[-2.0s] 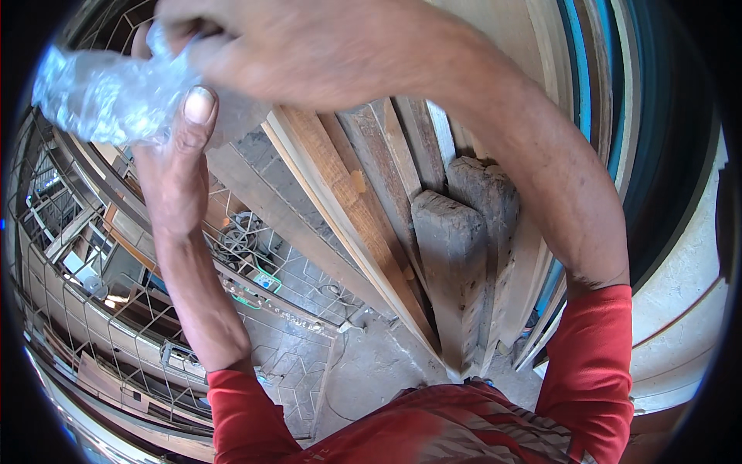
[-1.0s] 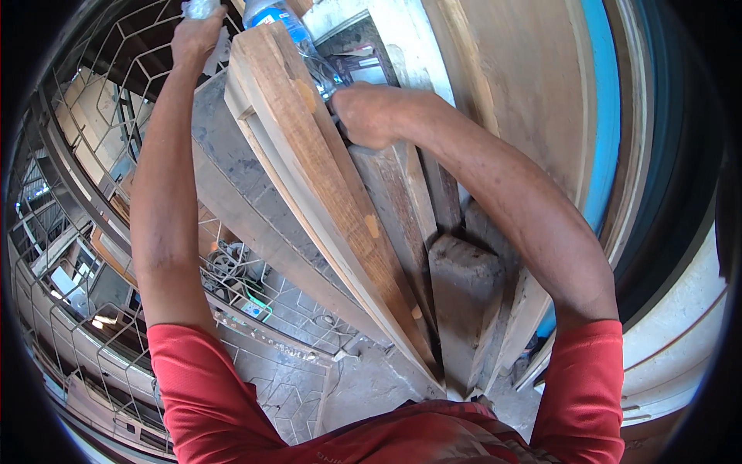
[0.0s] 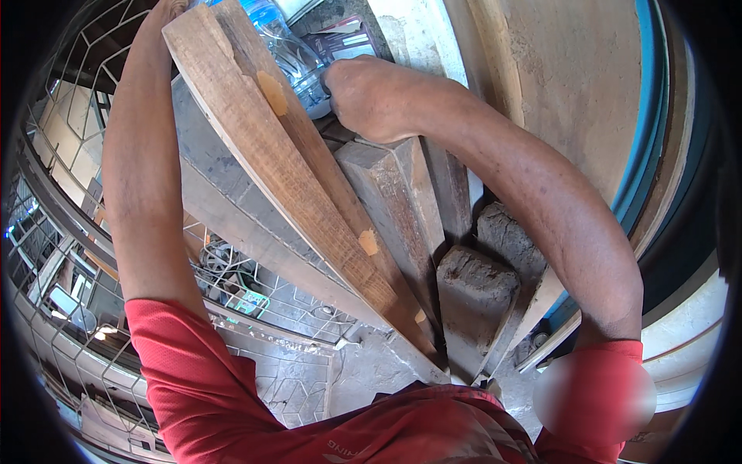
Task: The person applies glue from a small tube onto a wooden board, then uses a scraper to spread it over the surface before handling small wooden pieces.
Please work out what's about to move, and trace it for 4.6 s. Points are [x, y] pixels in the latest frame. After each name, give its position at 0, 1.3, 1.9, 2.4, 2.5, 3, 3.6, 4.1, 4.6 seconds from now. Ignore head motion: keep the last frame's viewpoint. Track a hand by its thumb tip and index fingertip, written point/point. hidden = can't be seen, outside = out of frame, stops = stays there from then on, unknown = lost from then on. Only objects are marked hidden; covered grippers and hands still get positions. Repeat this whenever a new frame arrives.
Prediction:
crumpled clear plastic bag: hidden [138, 0] [127, 10] outside outside outside outside outside outside
small white glue bottle with red label: hidden hidden hidden hidden hidden hidden [345, 88] [329, 3] [367, 9]
left hand: outside outside outside outside/[153, 1] outside/[154, 1] outside outside outside outside
right hand: [353, 102]/[353, 108] [320, 121]/[316, 114] [339, 115]/[335, 111] [340, 108]/[331, 103] [341, 109]/[330, 104] [327, 116]/[305, 111] [316, 45]/[303, 35] outside outside

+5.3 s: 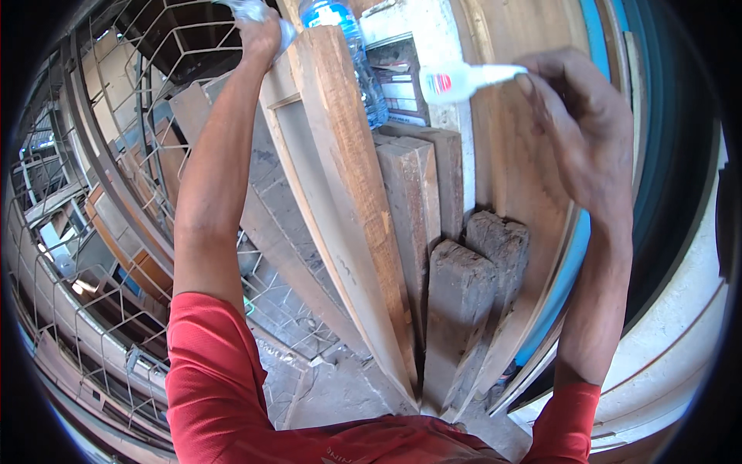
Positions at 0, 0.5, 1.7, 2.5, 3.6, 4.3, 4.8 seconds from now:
crumpled clear plastic bag: [257, 16] [292, 31] hidden hidden hidden hidden hidden
small white glue bottle with red label: [458, 82] [509, 131] [366, 366] outside outside hidden outside
left hand: [277, 12]/[260, 22] [300, 32]/[302, 39] [376, 380]/[368, 359] outside outside unknown
right hand: [527, 86]/[521, 75] [572, 143]/[566, 135] [382, 355]/[374, 344] outside outside unknown

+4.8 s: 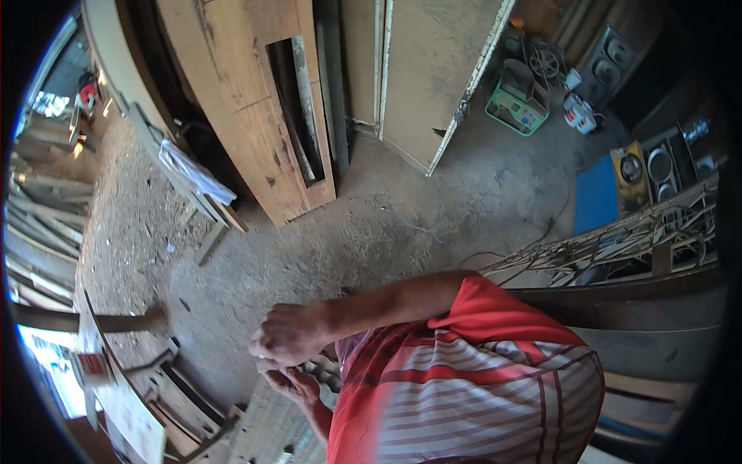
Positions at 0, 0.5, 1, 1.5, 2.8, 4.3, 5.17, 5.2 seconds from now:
small white glue bottle with red label: [327, 326] [317, 239] hidden hidden [538, 115] [590, 89] [580, 84] [580, 84]
left hand: [282, 364]/[280, 356] [319, 249]/[320, 237] [446, 150]/[446, 148] [506, 116]/[503, 118] [544, 117]/[540, 122] [592, 90]/[589, 91] [580, 86]/[578, 87] [580, 86]/[578, 87]
right hand: [266, 370]/[277, 351] [312, 243]/[330, 241] [501, 62]/[505, 71] [590, 43]/[575, 46] [599, 120]/[600, 127] [602, 107]/[602, 111] [574, 120]/[573, 120] [574, 119]/[573, 120]

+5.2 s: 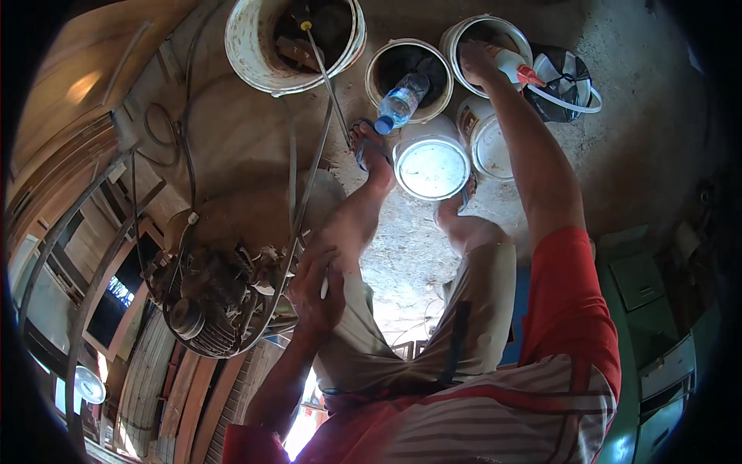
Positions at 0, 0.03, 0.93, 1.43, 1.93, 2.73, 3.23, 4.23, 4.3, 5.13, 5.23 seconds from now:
small white glue bottle with red label: [325, 285] [323, 283] [320, 272] [356, 236] [447, 282] [478, 322] [484, 305] [464, 174] [446, 170] [374, 378] [365, 429]
small clear plastic pouch: hidden hidden [480, 40] [484, 139] [514, 286] [544, 315] [542, 303] [548, 175] [553, 151] hidden hidden
thin glue applicator tip: hidden hidden hidden hidden hidden hidden hidden hidden hidden [450, 370] [431, 430]
left hand: [335, 262]/[334, 253] [334, 261]/[334, 253] [332, 250]/[333, 240] [383, 218]/[388, 208] [507, 287]/[481, 273] [540, 323]/[522, 299] [545, 301]/[522, 290] [511, 172]/[480, 167] [490, 160]/[463, 155] [422, 391]/[434, 352] [408, 450]/[423, 419]
right hand: [461, 59]/[458, 53] [459, 58]/[457, 54] [480, 53]/[481, 49] [504, 197]/[504, 181] [543, 314]/[540, 294] [539, 338]/[551, 320] [544, 324]/[555, 313] [576, 196]/[572, 185] [576, 163]/[573, 158] [475, 373]/[463, 337] [448, 439]/[441, 409]

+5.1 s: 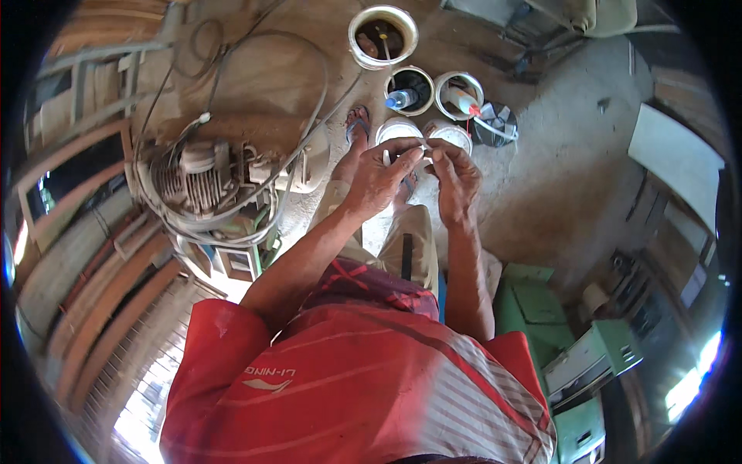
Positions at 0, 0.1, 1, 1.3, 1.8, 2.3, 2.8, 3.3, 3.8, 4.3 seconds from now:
small white glue bottle with red label: [386, 159] [380, 178] [284, 373] [273, 387] [265, 391] [252, 402] [235, 410] [229, 409] [224, 400] [215, 396]
thin glue applicator tip: [425, 155] [421, 169] hidden hidden hidden hidden [225, 406] [220, 404] [217, 397] [210, 394]
left hand: [416, 153]/[419, 148] [412, 171]/[416, 165] [285, 378]/[291, 368] [269, 391]/[274, 381] [255, 391]/[257, 383] [243, 402]/[242, 397] [228, 408]/[227, 406] [222, 406]/[222, 404] [218, 398]/[218, 396] [211, 394]/[210, 393]
right hand: [438, 152]/[431, 145] [430, 173]/[424, 164] [286, 364]/[281, 363] [268, 382]/[263, 382] [249, 389]/[247, 390] [239, 400]/[237, 401] [221, 406]/[219, 405] [215, 404]/[215, 404] [213, 397]/[213, 395] [208, 386]/[208, 384]

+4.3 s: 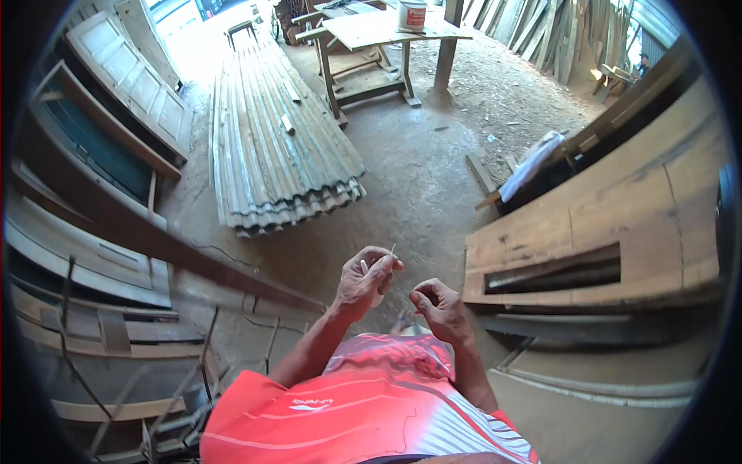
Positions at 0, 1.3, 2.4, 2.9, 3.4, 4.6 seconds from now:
small white glue bottle with red label: [364, 268] [378, 55] [367, 57] [359, 60] stops
thin glue applicator tip: [393, 249] [384, 48] hidden hidden hidden hidden
scraper with wooden handle: [415, 32] [415, 32] [389, 29] [370, 30] [371, 39] [367, 39]
left hand: [386, 260]/[392, 261] [385, 50]/[385, 52] [368, 52]/[370, 56] [360, 53]/[364, 59] stops
right hand: [411, 294]/[413, 293] [419, 60]/[419, 61] [389, 30]/[387, 28] [370, 35]/[369, 35] [374, 44]/[365, 42] [372, 44]/[363, 43]

